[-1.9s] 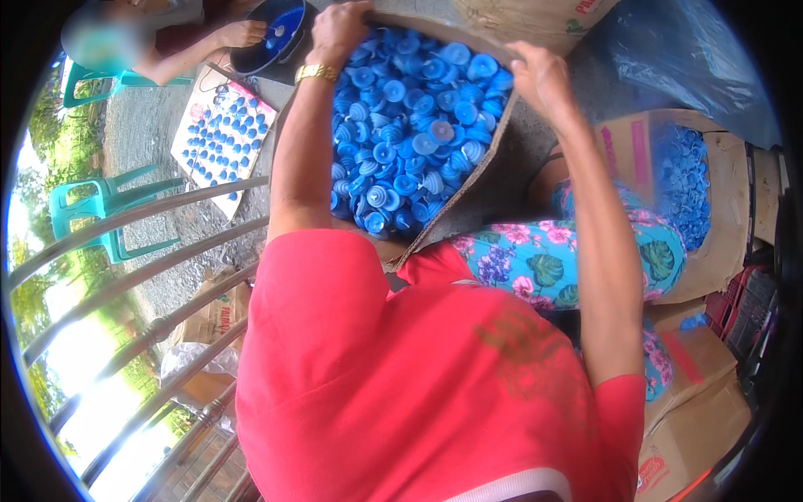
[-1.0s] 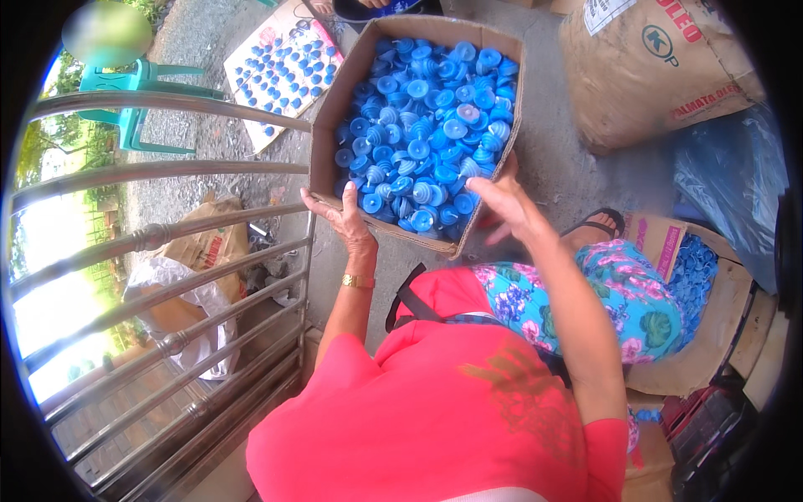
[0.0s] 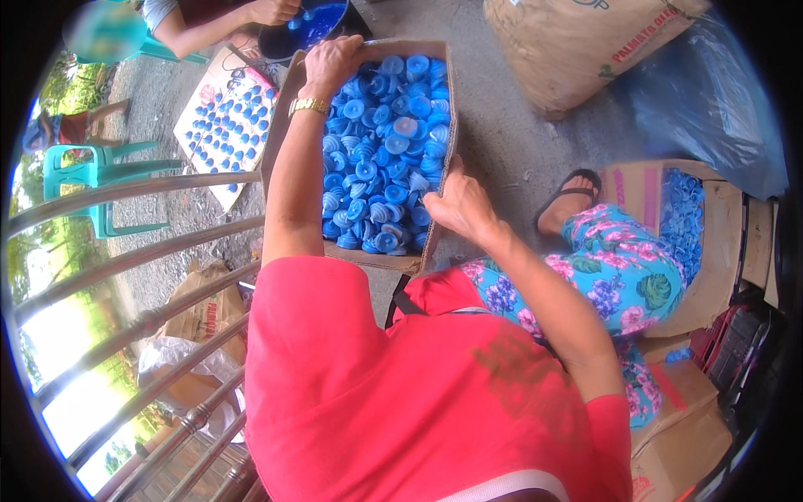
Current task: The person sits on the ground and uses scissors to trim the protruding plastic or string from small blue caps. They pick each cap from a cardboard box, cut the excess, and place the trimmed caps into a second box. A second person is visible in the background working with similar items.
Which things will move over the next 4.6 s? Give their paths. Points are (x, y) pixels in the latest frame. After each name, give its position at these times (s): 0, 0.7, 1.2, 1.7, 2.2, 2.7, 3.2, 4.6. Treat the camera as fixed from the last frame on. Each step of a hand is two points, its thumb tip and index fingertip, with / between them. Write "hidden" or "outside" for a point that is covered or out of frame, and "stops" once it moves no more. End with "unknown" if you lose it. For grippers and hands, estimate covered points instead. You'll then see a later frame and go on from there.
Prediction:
cardboard box full of blue caps: (370, 153) (335, 171) (329, 159) (326, 166) (292, 184) stops
empty cardboard box with red tape: hidden hidden hidden hidden hidden (545, 479) (540, 476) (572, 120)
left hand: (374, 49)/(355, 47) (253, 119)/(244, 113) (320, 245)/(318, 240) (292, 234)/(298, 236) (316, 154)/(316, 126) (672, 199)/(685, 204) (689, 262)/(703, 261) (471, 234)/(486, 220)
right hand: (434, 194)/(455, 164) (400, 177)/(408, 137) (412, 192)/(426, 159) (377, 232)/(401, 197) (507, 186)/(510, 158) outside outside unknown

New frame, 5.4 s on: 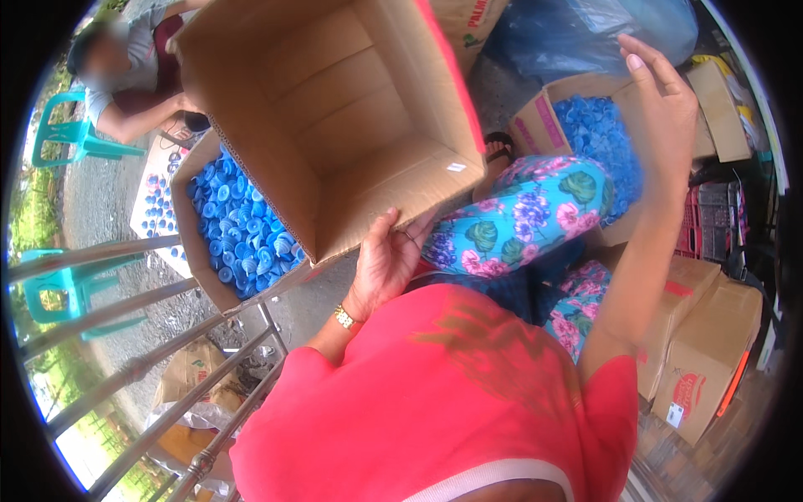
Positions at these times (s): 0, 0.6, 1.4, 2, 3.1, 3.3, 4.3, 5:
empty cardboard box with red tape: (333, 125) (366, 103) (378, 95) stops
blue-handled scissors: hidden hidden hidden (592, 293) (654, 344) (686, 335) (661, 252) (652, 243)
left hand: (394, 206)/(405, 198) (381, 152)/(402, 150) (605, 155)/(598, 149) (587, 198)/(591, 188) (593, 175)/(586, 167) (641, 199)/(636, 200) (641, 243)/(648, 234) (632, 232)/(631, 221)
right hand: (632, 59)/(623, 41) (633, 188)/(630, 178) (641, 289)/(641, 282) (573, 316)/(574, 316) (644, 349)/(645, 341) (669, 323)/(670, 314) (647, 241)/(646, 235) (635, 239)/(635, 229)

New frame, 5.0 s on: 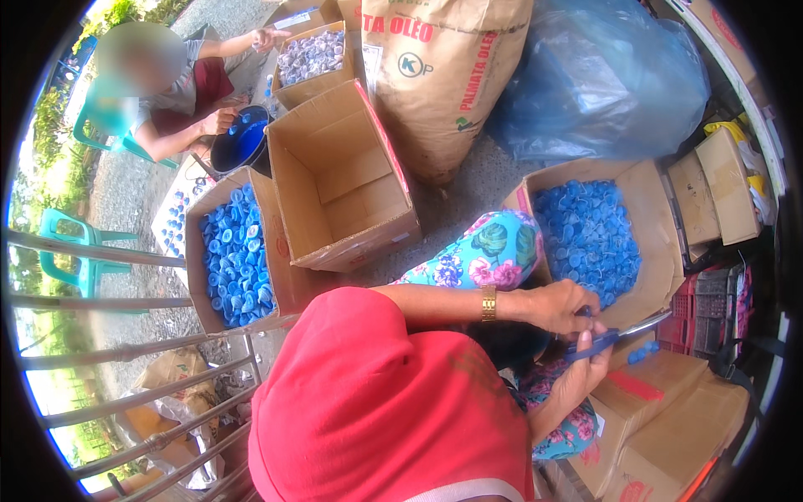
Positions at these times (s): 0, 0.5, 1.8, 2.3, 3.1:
blue-handled scissors: (611, 336) (607, 354) (551, 374) (564, 344) (547, 316)
small blue cap: (585, 312) (583, 326) (575, 324) (568, 307) (572, 317)
left hand: (586, 325)/(590, 313) (582, 325)/(586, 317) (584, 301)/(590, 328) (573, 289)/(577, 303) (577, 308)/(577, 318)
right hand: (589, 332)/(594, 321) (581, 339)/(594, 338) (530, 367)/(545, 370) (539, 356)/(550, 367) unknown

